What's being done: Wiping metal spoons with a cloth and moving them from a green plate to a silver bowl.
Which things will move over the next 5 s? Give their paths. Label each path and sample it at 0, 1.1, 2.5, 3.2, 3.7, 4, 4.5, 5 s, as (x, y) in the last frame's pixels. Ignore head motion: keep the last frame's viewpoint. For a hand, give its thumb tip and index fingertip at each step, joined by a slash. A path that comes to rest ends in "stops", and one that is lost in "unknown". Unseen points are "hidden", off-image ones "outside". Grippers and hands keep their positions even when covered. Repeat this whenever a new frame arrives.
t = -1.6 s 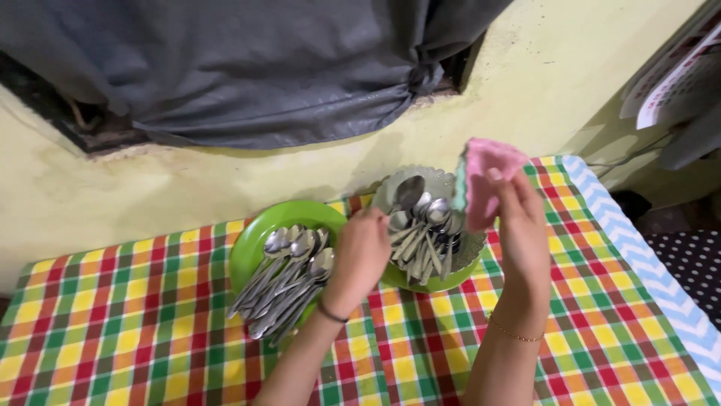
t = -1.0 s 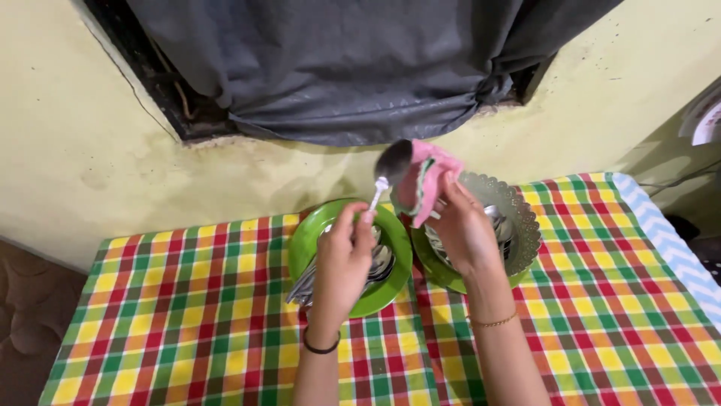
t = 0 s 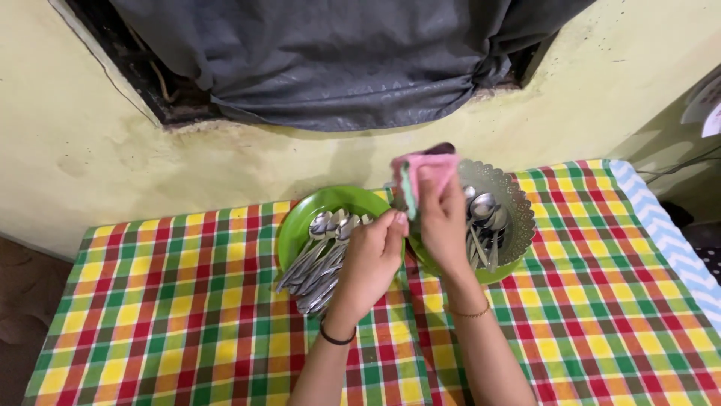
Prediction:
pink and mint cloth: (424, 177) (456, 170) (441, 175) (436, 179) (443, 178) (435, 182) (432, 185) (430, 185)
large metal spoon: (409, 197) (426, 206) (411, 209) (414, 204) (410, 213) (409, 212) (419, 198) (416, 201)
left hand: (399, 220)/(410, 242) (407, 224)/(413, 248) (391, 229)/(398, 252) (399, 224)/(406, 247) (389, 228)/(397, 256) (390, 231)/(398, 252) (405, 222)/(414, 243) (401, 222)/(408, 245)
right hand: (418, 173)/(403, 173) (465, 162)/(451, 165) (435, 162)/(419, 170) (431, 164)/(410, 170) (448, 164)/(426, 166) (434, 171)/(419, 179) (423, 173)/(407, 182) (428, 175)/(413, 187)

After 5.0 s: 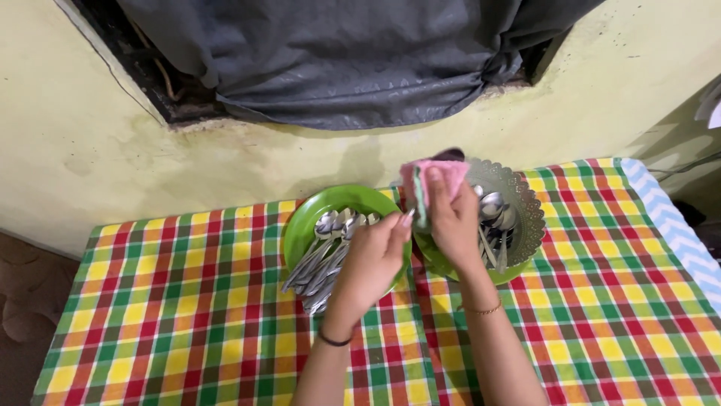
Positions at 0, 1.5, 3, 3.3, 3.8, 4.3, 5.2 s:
pink and mint cloth: (433, 184) (440, 180) (433, 188) (437, 189) (416, 198) (403, 214) (397, 224)
large metal spoon: (419, 200) (413, 211) (445, 171) (453, 169) (441, 153) (414, 165) (344, 177)
left hand: (404, 221)/(411, 244) (399, 226)/(403, 253) (389, 228)/(399, 251) (395, 221)/(404, 246) (398, 218)/(408, 241) (379, 225)/(384, 240) (342, 195)/(356, 204)
right hand: (431, 174)/(416, 186) (433, 163)/(416, 174) (429, 164)/(418, 187) (427, 187)/(414, 185) (412, 194)/(411, 215) (397, 214)/(395, 228) (394, 236)/(384, 238)

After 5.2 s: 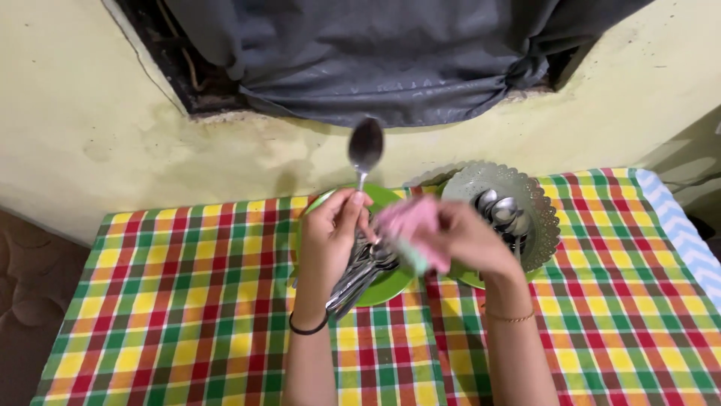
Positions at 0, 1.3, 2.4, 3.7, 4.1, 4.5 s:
pink and mint cloth: (412, 229) (456, 180) (461, 187) (446, 185) (430, 179) (454, 172)
large metal spoon: (362, 180) (420, 205) (423, 215) (428, 200) (414, 191) (429, 208)
left hand: (359, 198)/(372, 208) (405, 226)/(414, 226) (406, 231)/(414, 234) (414, 222)/(420, 217) (398, 218)/(404, 213) (420, 224)/(425, 221)
right hand: (409, 241)/(399, 242) (450, 180)/(439, 184) (464, 180)/(449, 182) (455, 181)/(432, 180) (443, 184)/(432, 166) (457, 180)/(455, 162)

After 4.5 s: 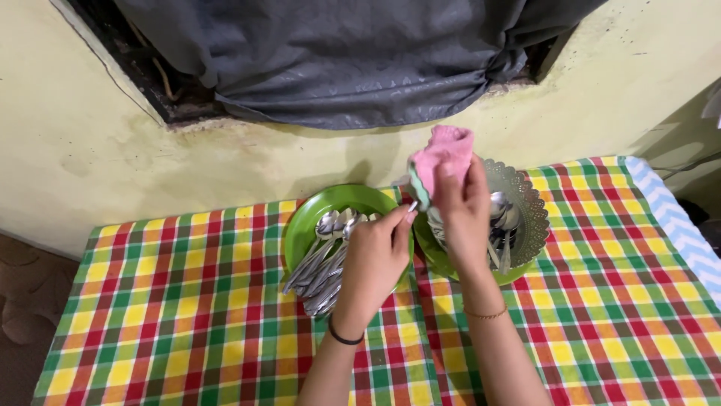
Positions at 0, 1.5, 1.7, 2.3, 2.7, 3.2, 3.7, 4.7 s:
pink and mint cloth: (442, 164) (448, 173) (439, 177) (436, 179) (456, 175) (435, 177) (425, 178) (441, 175)
left hand: (410, 218)/(415, 215) (397, 227)/(407, 230) (408, 222)/(416, 223) (409, 224)/(419, 227) (406, 230)/(414, 233) (398, 223)/(406, 223) (396, 221)/(402, 219) (416, 225)/(422, 223)
right hand: (445, 171)/(443, 153) (452, 169)/(435, 171) (444, 174)/(424, 180) (445, 177)/(422, 181) (462, 164)/(435, 161) (434, 163)/(412, 169) (421, 170)/(406, 184) (438, 169)/(418, 176)

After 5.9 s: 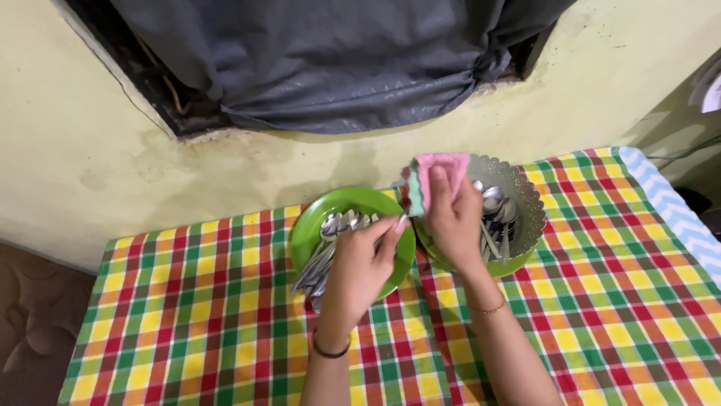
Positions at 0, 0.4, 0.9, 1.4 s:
pink and mint cloth: (436, 178) (413, 195) (438, 196) (461, 181)
large metal spoon: (410, 209) (386, 224) (402, 223) (409, 221)
left hand: (401, 226)/(409, 229) (373, 243)/(382, 241) (391, 248)/(400, 235) (395, 251)/(402, 239)
right hand: (434, 171)/(416, 179) (408, 195)/(396, 207) (434, 193)/(438, 218) (461, 176)/(446, 193)

